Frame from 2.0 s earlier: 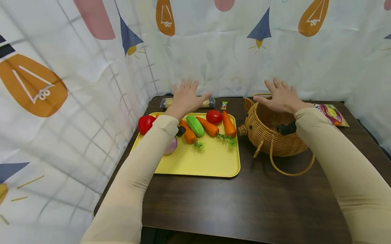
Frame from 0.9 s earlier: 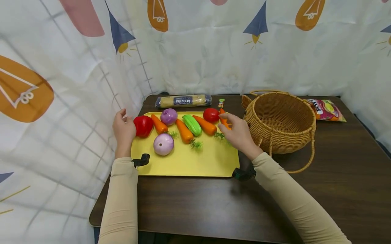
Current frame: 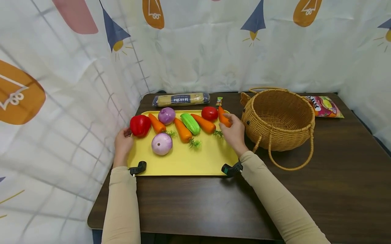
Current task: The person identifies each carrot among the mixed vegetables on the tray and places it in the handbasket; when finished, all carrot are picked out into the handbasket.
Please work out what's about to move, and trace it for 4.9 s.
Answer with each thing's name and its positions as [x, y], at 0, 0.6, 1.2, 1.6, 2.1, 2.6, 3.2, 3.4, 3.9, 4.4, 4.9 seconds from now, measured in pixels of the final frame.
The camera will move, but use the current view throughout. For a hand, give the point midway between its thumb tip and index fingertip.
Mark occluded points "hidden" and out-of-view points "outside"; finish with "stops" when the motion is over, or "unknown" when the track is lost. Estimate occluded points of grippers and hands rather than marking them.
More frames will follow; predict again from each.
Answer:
orange toy carrot with green leaves: [224, 118] [222, 120] [219, 121] [219, 118] [217, 110] [217, 102] [215, 105] [216, 104] [226, 99] [243, 98] [264, 98]
right hand: [216, 119] [215, 121] [213, 124] [214, 123] [213, 114] [215, 107] [215, 108] [216, 107] [228, 103] [249, 98] [273, 96]

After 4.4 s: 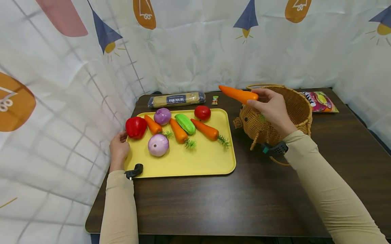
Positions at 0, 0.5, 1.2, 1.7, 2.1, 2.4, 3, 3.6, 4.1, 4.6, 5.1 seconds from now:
orange toy carrot with green leaves: [239, 95] [260, 94] [278, 99] [274, 102] [271, 104] [272, 106] [272, 121] stops
right hand: [245, 95] [269, 93] [288, 97] [281, 98] [275, 97] [274, 100] [273, 97] [263, 92] [238, 101] [212, 117] [205, 128]

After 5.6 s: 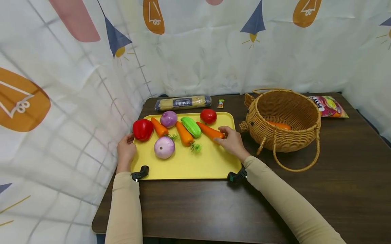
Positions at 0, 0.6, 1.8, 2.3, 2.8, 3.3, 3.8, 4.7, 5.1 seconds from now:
orange toy carrot with green leaves: [211, 132] [212, 132] [221, 118] [238, 111] [260, 103] [278, 103] [284, 104] [280, 108] [278, 110]
right hand: [211, 134] [212, 135] [226, 121] [244, 113] [268, 104] [288, 102] [293, 101] [287, 103] [283, 105]

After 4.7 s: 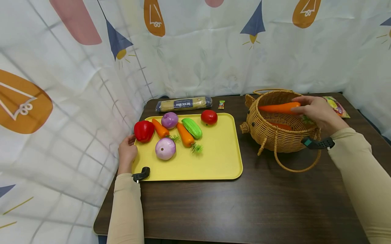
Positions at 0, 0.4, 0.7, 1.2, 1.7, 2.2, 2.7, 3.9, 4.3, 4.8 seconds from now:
orange toy carrot with green leaves: [280, 108] [279, 111] [278, 112] [278, 112] [274, 121] stops
right hand: [287, 104] [283, 105] [280, 106] [279, 105] [282, 100] [263, 95] [220, 121] [187, 124] [190, 124] [185, 131]

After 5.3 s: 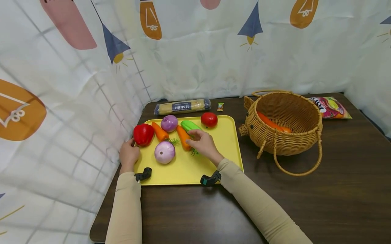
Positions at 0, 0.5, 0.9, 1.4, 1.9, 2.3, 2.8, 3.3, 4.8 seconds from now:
orange toy carrot with green leaves: [184, 138] [184, 136] [184, 137] [187, 138] [192, 138] [198, 132] [211, 119] [226, 108] [275, 99]
right hand: [181, 137] [177, 139] [179, 140] [182, 141] [190, 142] [196, 137] [210, 122] [227, 112] [279, 100]

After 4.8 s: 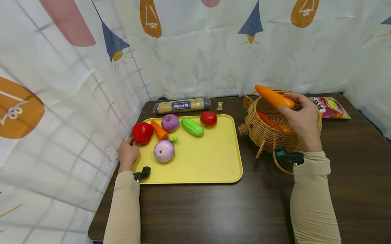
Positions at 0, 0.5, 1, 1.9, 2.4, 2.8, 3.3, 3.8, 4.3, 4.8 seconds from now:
orange toy carrot with green leaves: [275, 98] [289, 102] [287, 109] [275, 113] [278, 111] [281, 124] stops
right hand: [279, 100] [293, 102] [293, 107] [277, 108] [280, 106] [280, 106] [277, 101] [241, 103] [192, 124] [167, 133]

